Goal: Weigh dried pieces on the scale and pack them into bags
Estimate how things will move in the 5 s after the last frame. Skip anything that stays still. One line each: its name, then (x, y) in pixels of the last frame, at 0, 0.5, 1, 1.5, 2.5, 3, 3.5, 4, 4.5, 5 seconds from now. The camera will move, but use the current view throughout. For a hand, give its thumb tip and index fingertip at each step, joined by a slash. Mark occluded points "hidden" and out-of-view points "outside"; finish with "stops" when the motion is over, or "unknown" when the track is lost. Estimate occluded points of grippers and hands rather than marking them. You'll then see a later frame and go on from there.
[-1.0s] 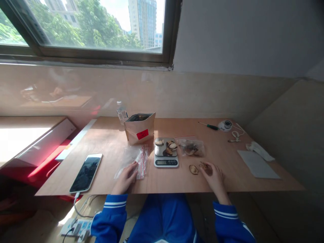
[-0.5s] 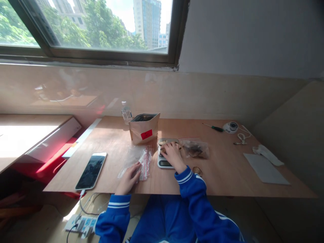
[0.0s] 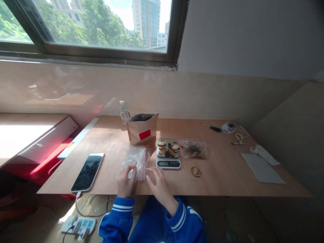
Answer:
clear zip bag with red seal: (136, 164) (139, 167) (141, 160) (148, 155) (151, 158) (147, 161) (150, 162) (145, 163) (150, 163) (148, 162)
dark dried piece: hidden hidden hidden hidden hidden (160, 155) (158, 152) (144, 168) (149, 168) (147, 167)
pale round dried piece: (175, 146) (175, 146) (175, 146) (175, 146) (175, 146) (175, 146) (175, 146) (175, 147) (157, 151) hidden
left hand: (136, 170)/(137, 166) (129, 171)/(128, 170) (136, 160)/(134, 162) (145, 153)/(145, 157) (146, 157)/(146, 161) (140, 160)/(141, 164) (143, 160)/(144, 164) (137, 162)/(137, 165) (142, 162)/(143, 165) (140, 162)/(141, 165)
right hand: (147, 177)/(145, 170) (143, 178)/(141, 188) (174, 163)/(171, 160) (170, 155)/(169, 148) (156, 154)/(153, 153) (161, 157)/(156, 154) (161, 150)/(160, 143) (175, 149)/(175, 141) (159, 150)/(161, 140) (164, 152)/(161, 146)

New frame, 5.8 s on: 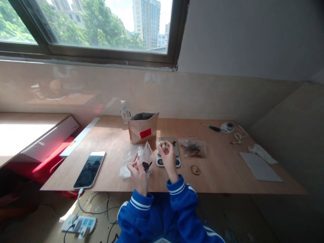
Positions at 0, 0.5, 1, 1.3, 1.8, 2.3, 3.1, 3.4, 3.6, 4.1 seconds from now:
clear zip bag with red seal: (146, 160) (150, 162) (152, 161) (151, 162) (150, 161) (152, 162) (159, 165) (164, 168) (167, 167) (171, 167)
pale oval dried slice: (161, 142) (161, 142) (161, 142) (162, 142) (162, 142) (153, 149) hidden hidden hidden hidden
left hand: (138, 160)/(138, 163) (142, 160)/(141, 163) (142, 159)/(142, 162) (142, 159)/(141, 162) (142, 158)/(140, 162) (143, 157)/(142, 161) (148, 158)/(143, 153) (148, 157)/(153, 158) (153, 157)/(156, 158) (158, 164)/(156, 162)
right hand: (160, 146)/(164, 141) (169, 143)/(166, 142) (169, 145)/(168, 140) (162, 152)/(159, 144) (164, 144)/(161, 140) (154, 146)/(155, 141) (171, 160)/(164, 157) (181, 159)/(171, 159) (184, 159)/(176, 159) (189, 164)/(185, 163)

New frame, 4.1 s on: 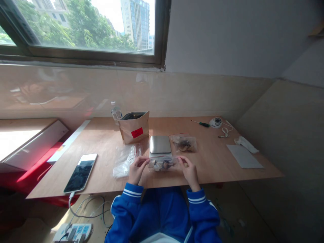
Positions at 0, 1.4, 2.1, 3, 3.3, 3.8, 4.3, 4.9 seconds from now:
clear zip bag with red seal: (163, 163) (154, 166) (156, 165) (156, 164) (158, 165) (166, 162) (189, 146) (189, 146)
left hand: (150, 161)/(148, 160) (148, 162)/(149, 162) (150, 160)/(151, 160) (149, 158)/(152, 159) (148, 159)/(151, 159) (153, 158)/(158, 156) (154, 158)/(156, 155) (129, 125)/(126, 124)
right hand: (180, 159)/(177, 158) (156, 159)/(157, 163) (163, 157)/(161, 162) (161, 156)/(161, 159) (163, 156)/(163, 159) (176, 154)/(175, 158) (201, 140)/(201, 138) (186, 164)/(184, 160)

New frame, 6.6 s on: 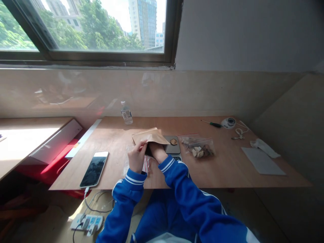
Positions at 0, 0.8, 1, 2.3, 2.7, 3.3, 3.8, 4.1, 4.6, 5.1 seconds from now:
curled dark dried peel: hidden hidden hidden hidden hidden (160, 143) (176, 148) (173, 149) (170, 149) (170, 150)
left hand: (146, 144)/(147, 142) (145, 142)/(146, 139) (145, 140)/(146, 138) (144, 150)/(144, 146) (144, 150)/(144, 146) (140, 139)/(140, 137) (137, 136)/(137, 134) stops

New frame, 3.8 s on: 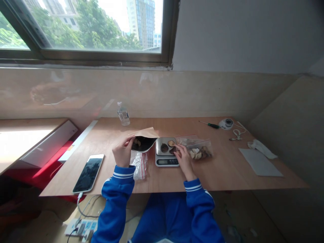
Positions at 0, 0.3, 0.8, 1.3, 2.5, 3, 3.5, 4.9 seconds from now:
left hand: (133, 138)/(133, 136) (133, 139)/(134, 137) (134, 140)/(134, 138) (134, 140)/(135, 138) (136, 149)/(136, 146) (136, 149)/(136, 145) (137, 147)/(136, 144) (130, 144)/(130, 142)
right hand: (176, 151)/(175, 146) (169, 151)/(167, 151) (165, 149)/(163, 144) (173, 150)/(168, 147) (136, 145)/(131, 141) (141, 148)/(136, 144) (142, 158)/(138, 153) (178, 151)/(174, 148)

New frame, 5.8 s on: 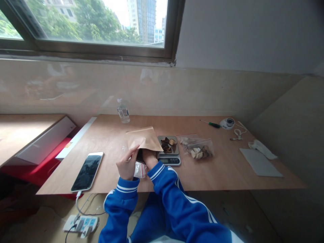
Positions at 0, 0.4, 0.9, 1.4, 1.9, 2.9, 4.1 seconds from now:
brown paper pouch with red label: (144, 140) (145, 141) (145, 141) (143, 141) (143, 141) (143, 125) (146, 138)
left hand: (137, 150)/(138, 146) (138, 150)/(139, 146) (137, 148)/(137, 144) (132, 141)/(132, 139) (133, 142)/(132, 139) (130, 118)/(118, 110) (136, 138)/(136, 137)

